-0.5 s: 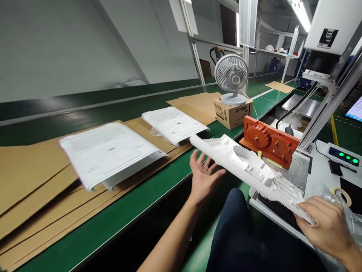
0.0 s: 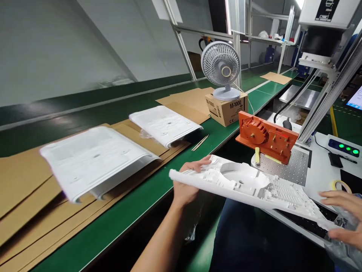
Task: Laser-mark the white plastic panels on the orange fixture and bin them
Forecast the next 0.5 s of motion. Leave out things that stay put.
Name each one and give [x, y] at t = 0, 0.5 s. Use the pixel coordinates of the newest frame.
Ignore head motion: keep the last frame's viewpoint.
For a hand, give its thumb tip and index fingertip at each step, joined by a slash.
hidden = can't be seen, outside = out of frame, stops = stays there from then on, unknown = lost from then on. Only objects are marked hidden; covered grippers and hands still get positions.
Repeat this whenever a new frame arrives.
white vented plastic panel: [249, 189] [264, 156]
left hand: [211, 177]/[200, 173] [227, 147]/[219, 138]
right hand: [326, 228]/[324, 206] [301, 174]/[305, 172]

